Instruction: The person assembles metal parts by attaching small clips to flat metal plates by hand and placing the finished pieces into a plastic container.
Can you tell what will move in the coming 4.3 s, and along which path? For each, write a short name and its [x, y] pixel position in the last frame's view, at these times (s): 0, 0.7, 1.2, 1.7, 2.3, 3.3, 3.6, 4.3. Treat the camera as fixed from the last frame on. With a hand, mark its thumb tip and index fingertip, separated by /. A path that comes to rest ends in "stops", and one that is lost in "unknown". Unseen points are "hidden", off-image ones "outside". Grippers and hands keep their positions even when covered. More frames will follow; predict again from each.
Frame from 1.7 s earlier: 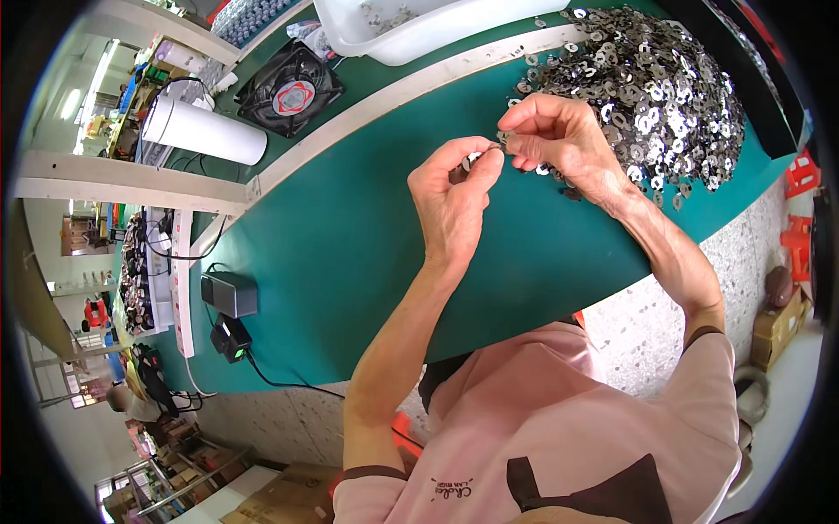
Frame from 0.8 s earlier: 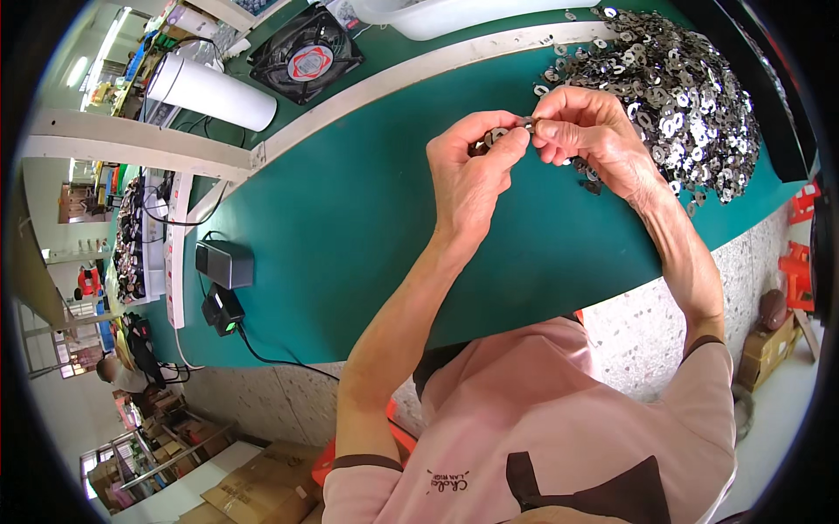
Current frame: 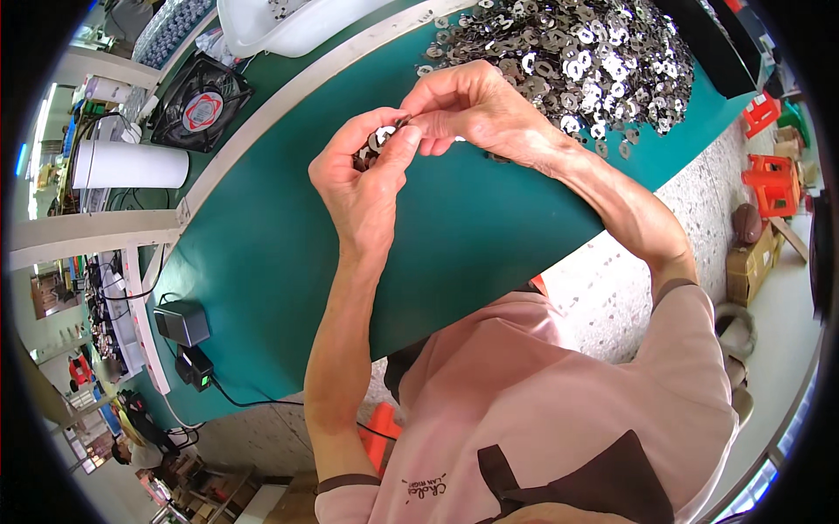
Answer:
bunch of small metal plates: [375, 145] [364, 157] [381, 162] [392, 149] [361, 135] [373, 141] hidden hidden
left hand: [412, 131]/[405, 117] [356, 116]/[369, 118] [379, 119]/[386, 129] [395, 108]/[401, 106] [350, 95]/[361, 98] [368, 97]/[372, 103] [378, 88]/[385, 94] [367, 99]/[377, 103]
right hand: [415, 130]/[405, 128] [421, 116]/[409, 106] [453, 110]/[450, 106] [472, 132]/[460, 117] [397, 83]/[393, 77] [395, 96]/[387, 85] [399, 94]/[396, 81] [391, 102]/[394, 103]

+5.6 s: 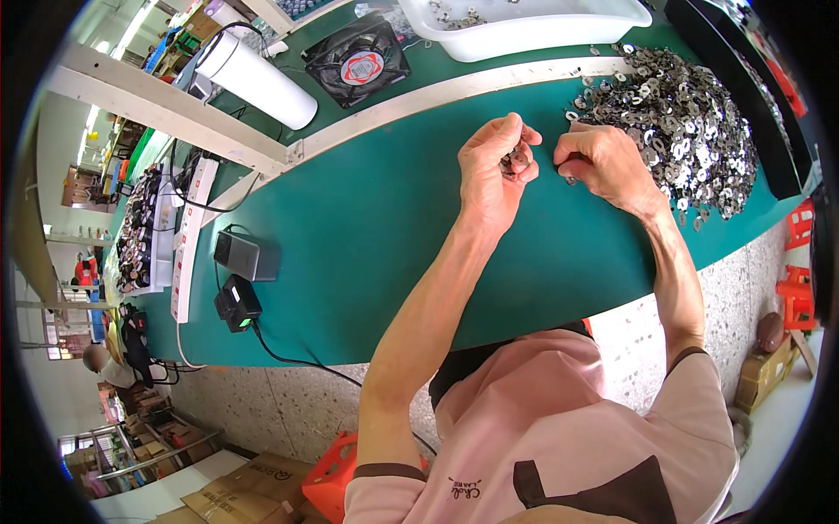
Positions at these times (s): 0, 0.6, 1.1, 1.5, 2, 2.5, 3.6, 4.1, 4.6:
bunch of small metal plates: [513, 160] [500, 166] [501, 163] [502, 168] [512, 174] [523, 166] [508, 166] [518, 177] [526, 182]
small flat metal plate: [570, 178] [570, 178] [567, 180] [568, 165] [569, 143] [563, 143] hidden hidden hidden
left hand: [509, 115]/[521, 133] [511, 121]/[516, 122] [501, 120]/[512, 122] [512, 123]/[520, 124] [527, 132]/[536, 132] [553, 149]/[552, 142] [514, 126]/[521, 131] [533, 137]/[540, 135] [550, 149]/[548, 147]
right hand: [568, 172]/[565, 160] [568, 157]/[565, 151] [576, 184]/[572, 169] [570, 187]/[570, 172] [572, 146]/[565, 140] [567, 145]/[561, 139] [584, 156]/[584, 144] [575, 154]/[565, 138] [570, 152]/[562, 136]

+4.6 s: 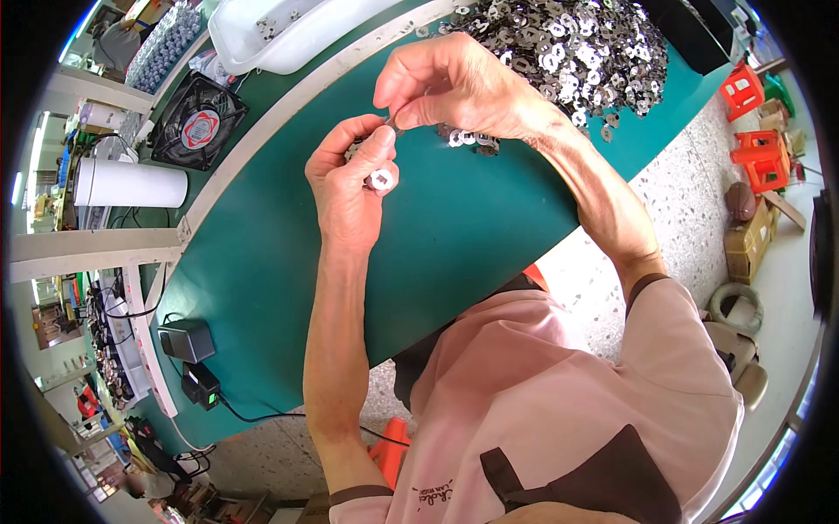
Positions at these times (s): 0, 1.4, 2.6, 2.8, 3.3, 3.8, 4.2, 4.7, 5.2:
bunch of small metal plates: [374, 173] [343, 167] [348, 169] [357, 176] [351, 170] [350, 179] stops
small flat metal plate: hidden [395, 123] [370, 137] [372, 130] hidden hidden hidden hidden hidden
left hand: [385, 127]/[386, 125] [325, 126]/[336, 130] [337, 131]/[344, 127] [352, 124]/[367, 119] [344, 124]/[356, 134] [347, 140]/[349, 145] [349, 135]/[351, 126] [343, 132]/[350, 132] [342, 131]/[350, 137]
right hand: [406, 122]/[389, 108] [408, 123]/[400, 116] [382, 140]/[373, 131] [382, 130]/[380, 125] [396, 109]/[394, 96] [425, 118]/[420, 103] [415, 118]/[419, 105] [409, 119]/[411, 112] [402, 121]/[390, 106]

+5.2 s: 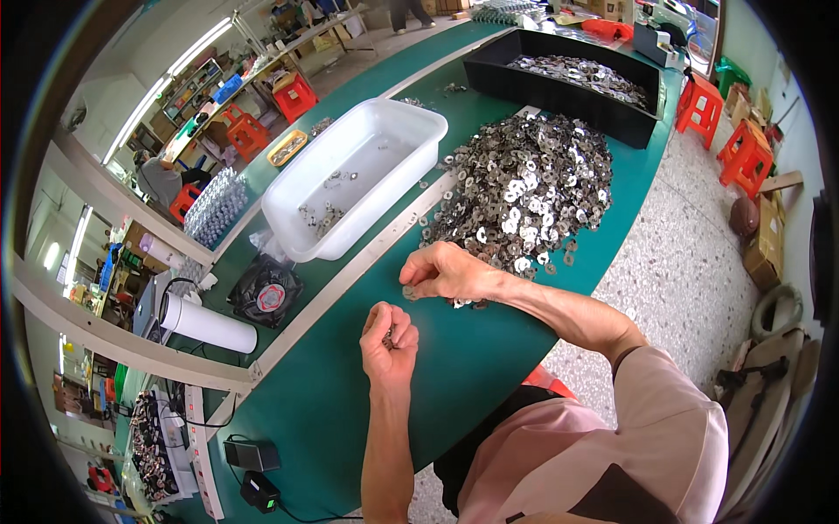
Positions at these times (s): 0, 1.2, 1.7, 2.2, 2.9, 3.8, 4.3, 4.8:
bunch of small metal plates: [389, 339] [395, 340] [396, 339] [381, 327] stops
small flat metal plate: [412, 291] [398, 294] [396, 283] [393, 282] [393, 279] [397, 288] [398, 290] [398, 295]
left hand: [379, 305]/[385, 309] [391, 302]/[397, 298] [395, 300]/[398, 293] [395, 300]/[396, 295] [393, 301]/[392, 297] [400, 301]/[394, 293] [392, 301]/[390, 295] [386, 300]/[392, 294]
right hand: [418, 294]/[409, 283] [406, 297]/[404, 292] [406, 289]/[405, 284] [405, 288]/[402, 282] [403, 282]/[404, 278] [405, 296]/[403, 289] [405, 300]/[402, 292] [407, 303]/[402, 299]

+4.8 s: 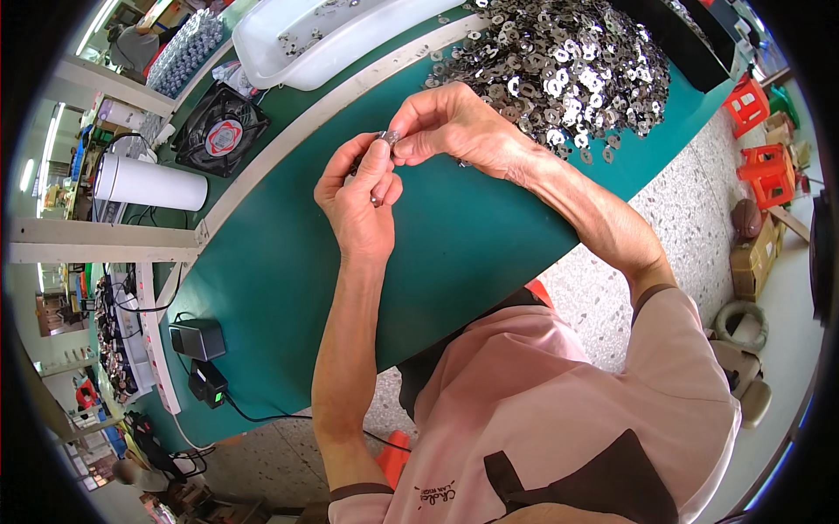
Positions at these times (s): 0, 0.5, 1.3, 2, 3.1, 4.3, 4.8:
bunch of small metal plates: [359, 179] [354, 171] [368, 192] [367, 184] [249, 46] hidden hidden
left hand: [372, 141]/[381, 135] [377, 143]/[376, 138] [361, 141]/[374, 139] [358, 147]/[366, 148] [249, 18]/[256, 23] outside/[611, 499] outside/[564, 472]
right hand: [401, 150]/[394, 143] [400, 147]/[394, 138] [400, 139]/[394, 133] [397, 135]/[393, 130] [392, 129]/[388, 131] [397, 128]/[390, 127] [396, 137]/[389, 134]

